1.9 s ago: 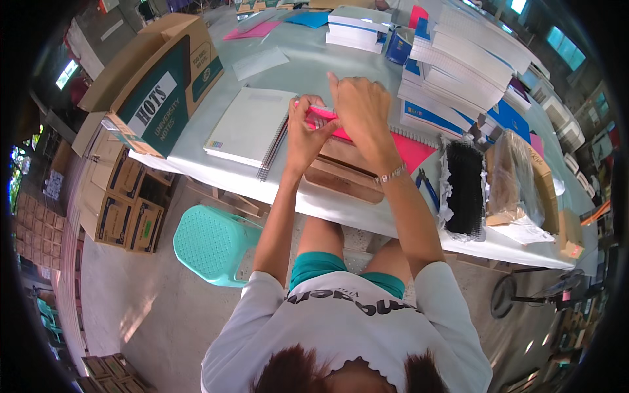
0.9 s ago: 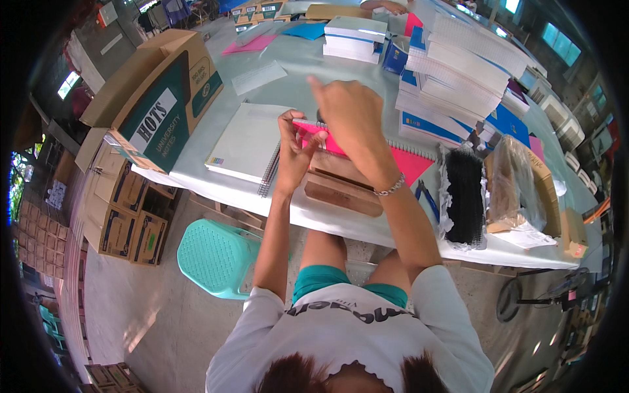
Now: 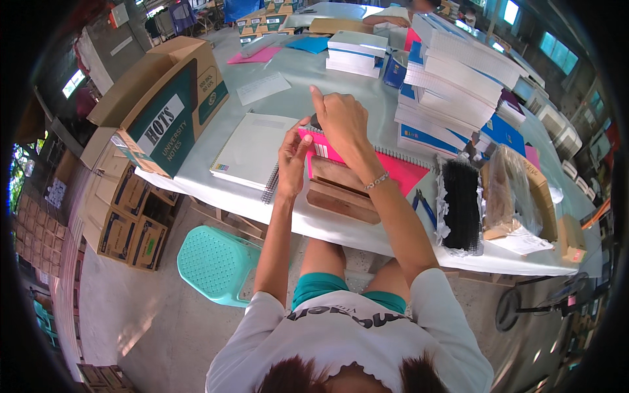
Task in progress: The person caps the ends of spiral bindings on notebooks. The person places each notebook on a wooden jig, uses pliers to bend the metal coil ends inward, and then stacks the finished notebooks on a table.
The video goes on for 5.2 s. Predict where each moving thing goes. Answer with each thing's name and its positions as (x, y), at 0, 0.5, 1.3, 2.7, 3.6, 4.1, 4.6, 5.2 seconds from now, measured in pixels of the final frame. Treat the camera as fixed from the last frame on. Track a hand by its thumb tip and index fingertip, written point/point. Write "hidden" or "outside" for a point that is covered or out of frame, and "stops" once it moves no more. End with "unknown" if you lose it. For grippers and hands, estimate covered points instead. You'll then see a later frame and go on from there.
pink spiral notebook: (346, 157) (358, 154) (384, 158) (472, 191) stops
blue-handled pliers: (422, 202) (419, 202) (416, 203) (404, 211) (404, 202) stops
black rubber pad: (316, 122) (340, 112) (432, 172) stops
left hand: (311, 135)/(309, 120) (311, 137)/(308, 120) (311, 172)/(304, 159) (367, 262)/(372, 260) (372, 285)/(375, 280) (395, 295)/(398, 290) (401, 298)/(405, 294) (400, 293)/(403, 288)
right hand: (309, 96)/(322, 121) (333, 82)/(347, 109) (402, 209)/(421, 195) (401, 220)/(422, 202) (393, 215)/(414, 199) (387, 207)/(406, 191) (401, 207)/(411, 195) (391, 210)/(411, 196)

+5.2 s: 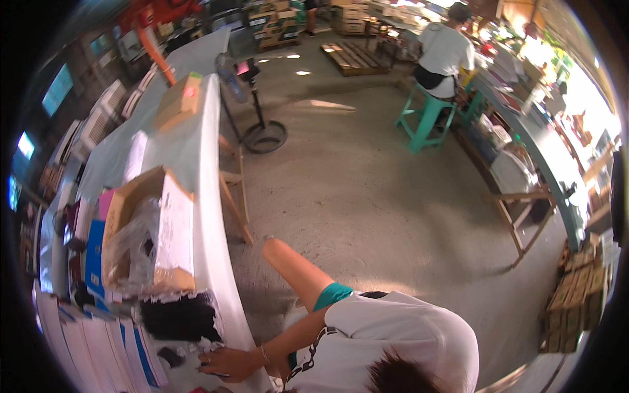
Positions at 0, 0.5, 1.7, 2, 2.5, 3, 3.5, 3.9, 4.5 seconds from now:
blue-handled pliers: (211, 370) (209, 372) outside outside outside (203, 368) (203, 370) stops
left hand: (288, 319)/(282, 315) (300, 347)/(292, 346) outside outside outside unknown
right hand: (224, 378)/(201, 368) (221, 374)/(196, 364) outside outside outside (211, 363)/(194, 361) (212, 366)/(196, 365) (211, 367)/(196, 365) (114, 343)/(98, 336)

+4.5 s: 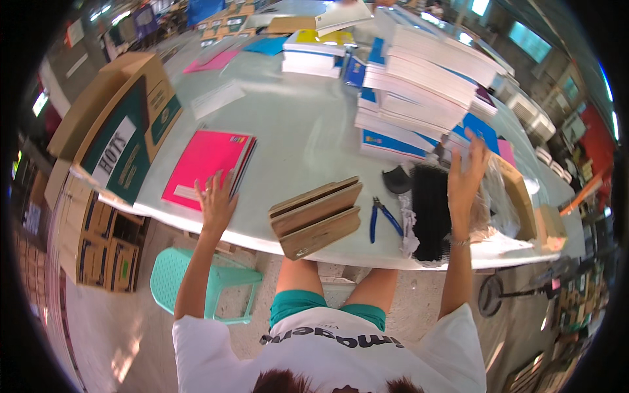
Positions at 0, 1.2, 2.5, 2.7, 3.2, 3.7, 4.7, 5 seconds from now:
red-brown notebook: hidden (434, 31) (488, 35) (440, 127) (355, 129) (388, 169) (316, 179) (314, 179)
slotted wooden jig: (316, 217) (321, 215) (326, 225) stops
left hand: (236, 196)/(230, 170) (292, 212)/(291, 188) (294, 184)/(350, 195) (367, 206)/(437, 251) (281, 133)/(262, 102) (336, 161)/(341, 143) (256, 155)/(246, 130) (241, 139)/(246, 129)
right hand: (457, 148)/(467, 133) (468, 48)/(467, 38) unknown

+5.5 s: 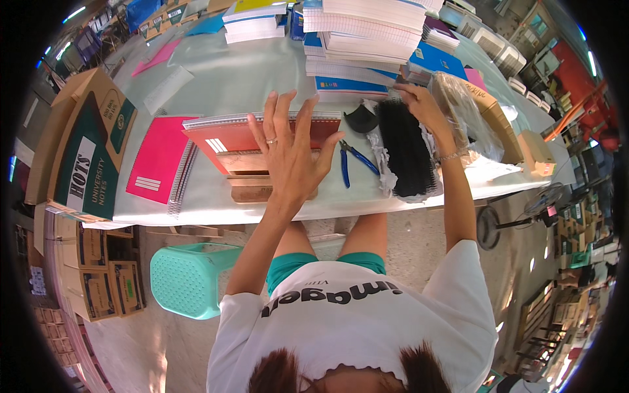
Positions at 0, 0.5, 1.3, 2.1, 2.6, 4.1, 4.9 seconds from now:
black rubber pad: (361, 120) (361, 120) (361, 120) (361, 120) hidden (335, 107) hidden
red-brown notebook: (254, 137) (260, 135) (264, 161) (258, 140) stops
black spiral coil: hidden (382, 111) (366, 164) (372, 132) (365, 113) (358, 122) (341, 123)
left hand: (338, 133)/(316, 102) (343, 126)/(324, 115) (337, 178)/(326, 167) (345, 139)/(333, 125) (346, 122)/(336, 100) (337, 128)/(321, 118) (338, 130)/(316, 119)
right hand: (403, 92)/(396, 85) (362, 116)/(355, 105) (354, 171)/(346, 165) (358, 141)/(354, 130) (354, 113)/(355, 112) (350, 109)/(338, 86) (330, 104)/(333, 95)

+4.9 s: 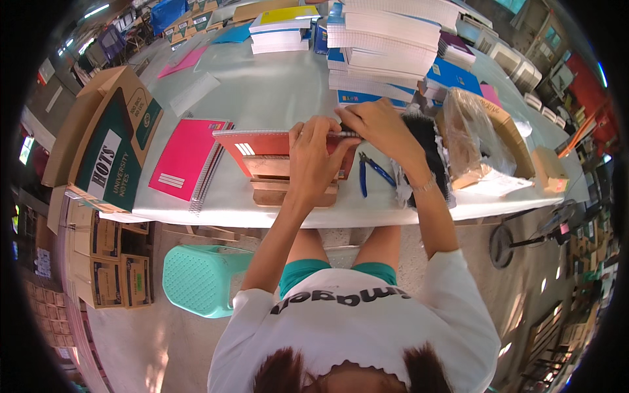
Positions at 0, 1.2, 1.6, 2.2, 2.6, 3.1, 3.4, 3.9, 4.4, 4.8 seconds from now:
black rubber pad: hidden (361, 124) (363, 116) (374, 137) (376, 128) (343, 109) (365, 125) (360, 111) (319, 108) (321, 117)
red-brown notebook: (280, 145) (290, 155) (295, 152) (299, 149) (307, 147) (300, 153) (303, 150) (298, 155) (290, 158) (302, 153)
black spiral coil: (356, 136) (404, 162) (402, 157) (378, 138) (383, 138) (370, 140) (370, 139) (360, 141) (348, 140) (356, 139)
left hand: (353, 143)/(332, 132) (344, 151)/(322, 140) (339, 146)/(317, 133) (329, 145)/(304, 129) (319, 143)/(295, 128) (314, 143)/(290, 129) (309, 144)/(287, 129) (299, 143)/(276, 130) (292, 143)/(268, 133) (300, 143)/(275, 131)
right hand: (346, 118)/(349, 110) (364, 122)/(352, 130) (367, 116)/(357, 126) (364, 140)/(360, 129) (354, 133)/(353, 124) (350, 115)/(346, 120) (355, 139)/(362, 127) (361, 121)/(368, 111) (329, 120)/(331, 129) (346, 130)/(333, 134)

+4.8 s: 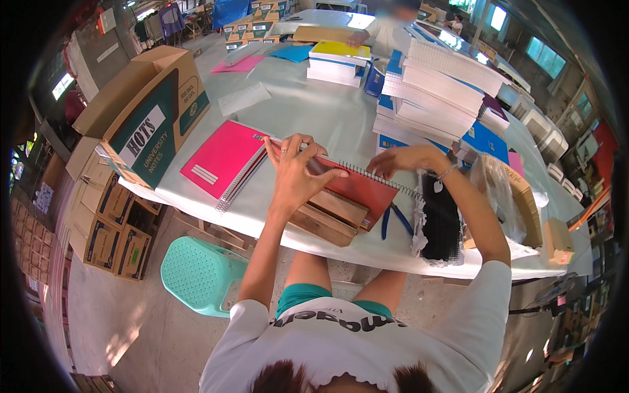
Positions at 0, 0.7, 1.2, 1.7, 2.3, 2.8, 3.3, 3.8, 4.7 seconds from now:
black rubber pad: (362, 155) (361, 169) (362, 167) (350, 159) (374, 133) (339, 152) (350, 136) (362, 120) (315, 142)
red-brown notebook: (339, 185) (342, 187) (340, 186) (342, 184) (341, 180) (332, 178) (340, 179) (342, 177) (327, 177)
black spiral coil: (388, 183) (382, 184) (384, 181) (392, 183) (382, 173) (371, 175) (364, 163) (360, 159) (342, 165)
left hand: (340, 175)/(320, 157) (332, 175)/(313, 158) (337, 175)/(315, 157) (335, 174)/(315, 155) (329, 165)/(310, 147) (317, 164)/(295, 140) (313, 158)/(296, 138) (313, 153)/(300, 136) (287, 146)/(281, 132)
right hand: (382, 173)/(368, 173) (357, 180)/(359, 162) (370, 179)/(366, 160) (368, 169)/(359, 155) (372, 168)/(360, 156) (359, 173)/(349, 162) (357, 180)/(350, 168) (359, 154)/(352, 147) (342, 163)/(332, 157)

